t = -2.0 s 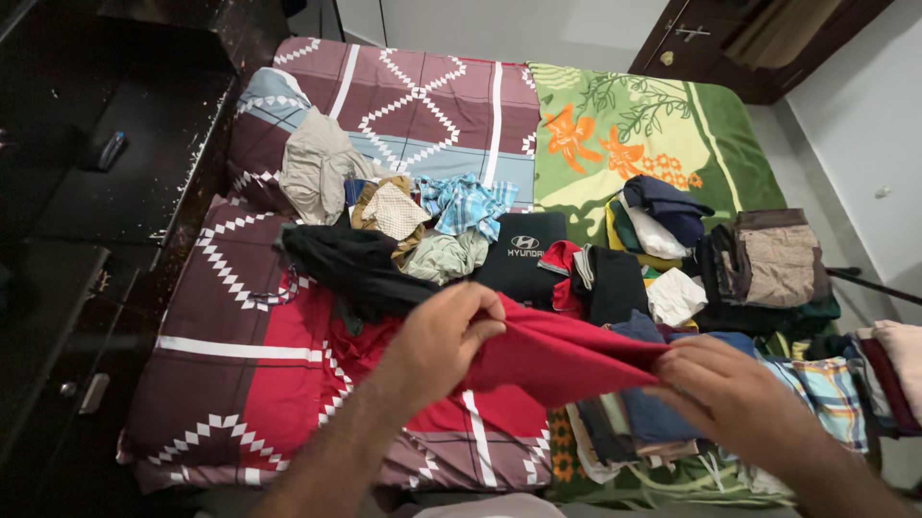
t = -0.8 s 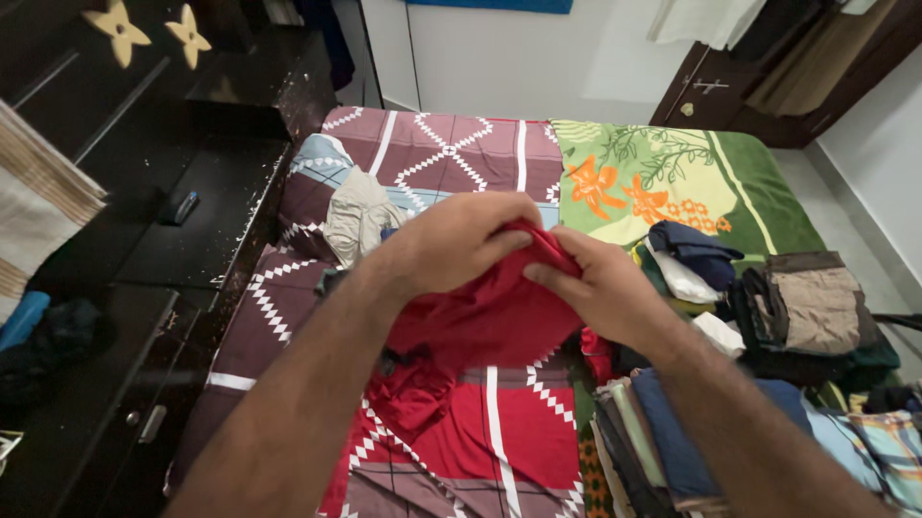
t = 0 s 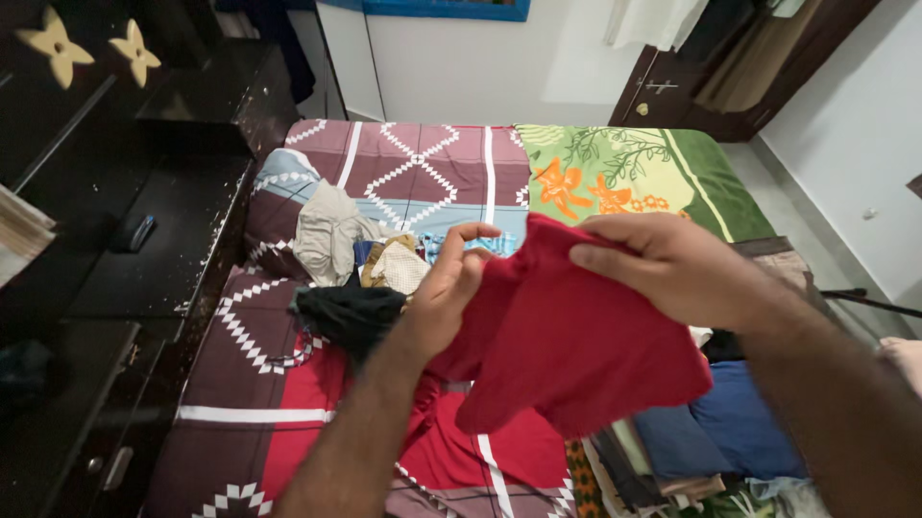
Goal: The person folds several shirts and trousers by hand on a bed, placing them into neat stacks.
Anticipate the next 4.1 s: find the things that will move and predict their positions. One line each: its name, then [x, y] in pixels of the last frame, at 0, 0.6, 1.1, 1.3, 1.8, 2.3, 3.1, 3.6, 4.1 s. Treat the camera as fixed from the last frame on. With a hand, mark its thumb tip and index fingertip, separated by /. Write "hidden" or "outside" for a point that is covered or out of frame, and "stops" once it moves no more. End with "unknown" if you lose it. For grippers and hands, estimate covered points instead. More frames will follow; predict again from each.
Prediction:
plain red garment: [569, 338] [584, 321] [599, 365] [538, 385] [510, 376] [512, 379] [541, 494] [653, 471] [617, 422]
left hand: [479, 262]/[495, 237] [558, 321]/[527, 314] [566, 390]/[579, 341] [554, 359]/[551, 322] [484, 395]/[481, 325] [454, 346]/[470, 296] [531, 445]/[530, 423] [705, 403]/[690, 373] [627, 355]/[601, 338]
right hand: [575, 258]/[565, 254] [585, 236]/[588, 231] [593, 267]/[567, 245] [661, 277]/[601, 290] [570, 372]/[551, 345] [617, 356]/[615, 353] [636, 489]/[636, 464] [788, 512]/[771, 484] [713, 460]/[750, 473]

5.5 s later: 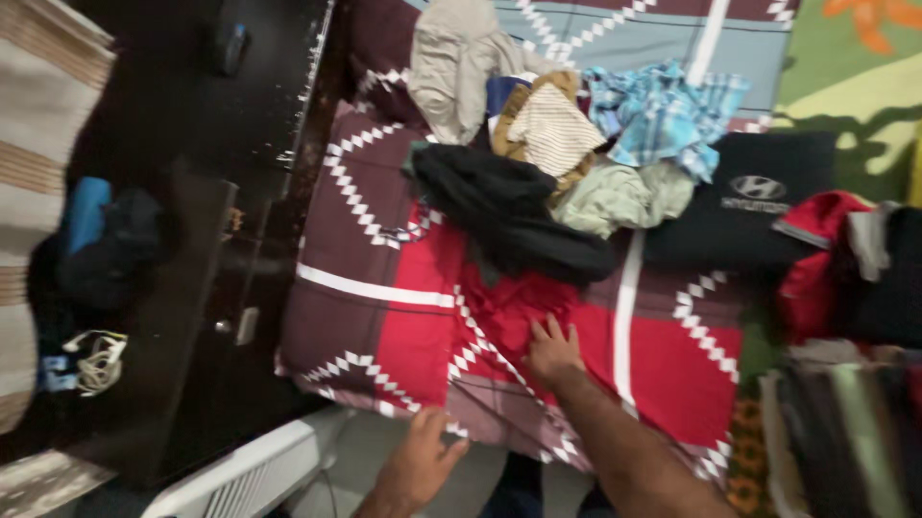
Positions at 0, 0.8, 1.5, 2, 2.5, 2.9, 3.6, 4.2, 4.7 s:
red T-shirt with black trim: [521, 314] [683, 405] [885, 425] outside outside [762, 364] [651, 412] [705, 463] [714, 483]
left hand: [462, 445]/[451, 422] [622, 381]/[615, 319] [725, 412]/[759, 364] unknown
right hand: [523, 361]/[528, 352] outside outside unknown

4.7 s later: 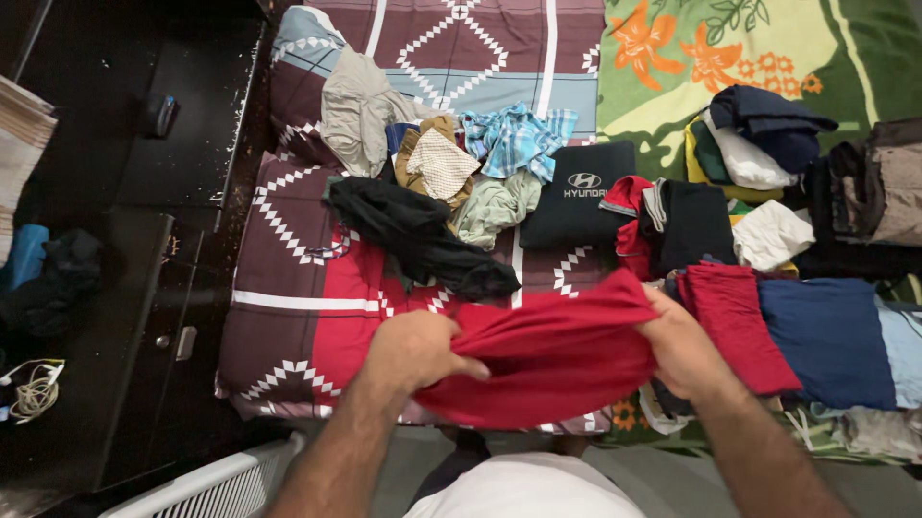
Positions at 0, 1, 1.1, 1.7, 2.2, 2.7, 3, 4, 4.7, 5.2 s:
red T-shirt with black trim: [545, 357] [555, 331] [543, 315] [530, 240] [534, 207] [510, 339] [505, 333] [535, 336] [514, 390] [504, 328]
left hand: [474, 375]/[451, 347] [479, 301]/[468, 278] [429, 289]/[425, 272] [358, 162]/[387, 176] [318, 189]/[332, 175] [369, 402]/[376, 392] [379, 373]/[395, 363] [523, 310]/[525, 293] [542, 381]/[547, 344] [435, 260]/[454, 248]
right hand: [620, 307]/[603, 288] [637, 345]/[625, 295] [683, 314]/[671, 293] [733, 206]/[697, 206] [793, 183]/[791, 197] [652, 406]/[657, 400] [658, 387]/[650, 379] [544, 334]/[540, 319] [542, 361]/[526, 327] [612, 321]/[621, 309]

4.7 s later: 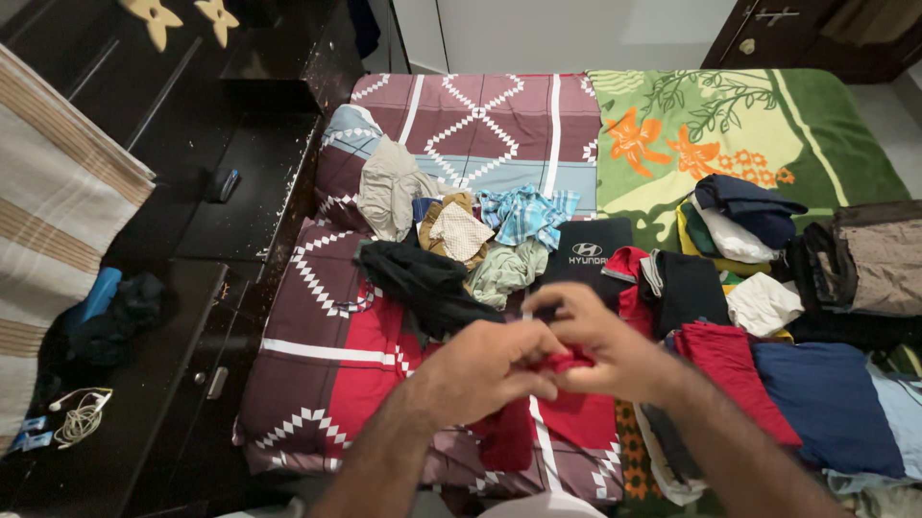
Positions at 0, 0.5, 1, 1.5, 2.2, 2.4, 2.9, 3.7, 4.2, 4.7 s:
red T-shirt with black trim: [530, 403] [521, 354] [540, 267] [559, 261] [560, 227] [576, 239] [570, 268] [549, 319] [543, 421] [521, 393]
left hand: [554, 388]/[558, 359] [468, 289]/[483, 281] [464, 183]/[473, 176] [497, 144]/[508, 135] [490, 134]/[492, 123] [499, 139]/[501, 129] [512, 161]/[526, 156] [477, 394]/[493, 384] [506, 477]/[505, 476] [490, 348]/[458, 335]
right hand: [553, 383]/[539, 352] [613, 355]/[621, 347] [643, 301]/[641, 284] [675, 238]/[697, 189] [697, 231]/[715, 208] [704, 211]/[711, 193] [665, 217]/[687, 189] [624, 441]/[608, 419] outside [519, 346]/[511, 327]

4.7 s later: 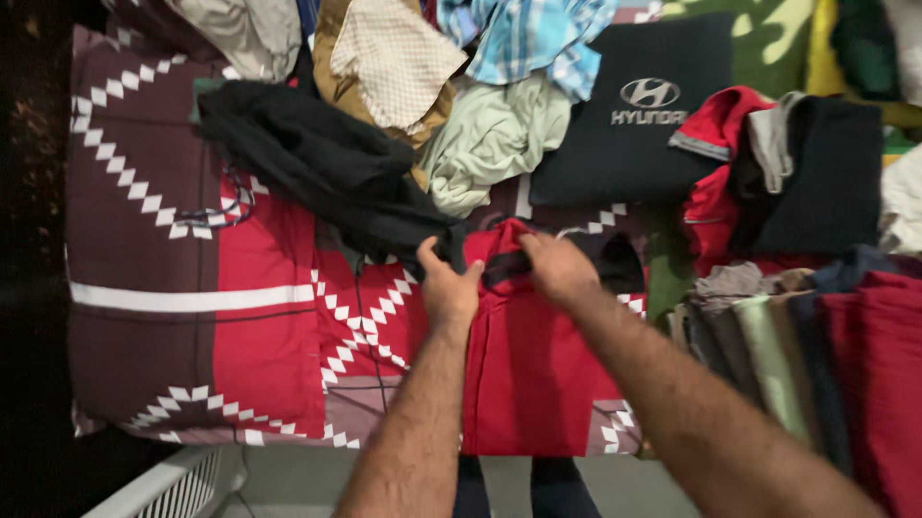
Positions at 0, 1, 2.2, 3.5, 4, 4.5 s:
red T-shirt with black trim: [530, 345] [516, 327] [557, 328] [563, 326] [574, 380] [548, 367]
left hand: [481, 263]/[428, 239] [462, 278]/[440, 258] [573, 214]/[550, 219] [597, 260]/[557, 218] [556, 407]/[562, 384] [560, 345]/[564, 306]
right hand: [531, 265]/[519, 230] [526, 247]/[541, 246] [574, 341]/[591, 309] [568, 382]/[583, 346] [616, 461]/[606, 430] [575, 385]/[588, 377]

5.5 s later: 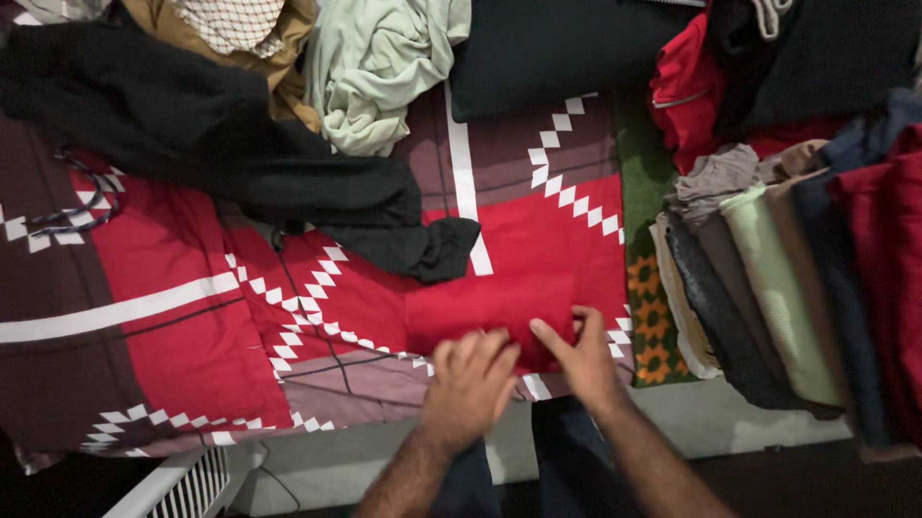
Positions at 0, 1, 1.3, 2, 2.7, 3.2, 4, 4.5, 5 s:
red T-shirt with black trim: [493, 317] [500, 352] [612, 442] outside outside outside outside outside outside
stack of folded blue, green and grey clothes: [764, 281] [764, 281] [764, 281] [764, 281] [764, 281] [764, 281] [764, 281] [812, 270] [847, 308]
left hand: [517, 390]/[520, 354] [463, 352]/[421, 320] [491, 423]/[477, 396] outside [573, 398]/[503, 368] [431, 396]/[375, 365] [614, 376]/[602, 359] outside/[881, 278] outside
right hand: [549, 322]/[570, 310] [536, 369]/[536, 332] outside/[670, 478] outside outside [897, 431]/outside outside outside outside

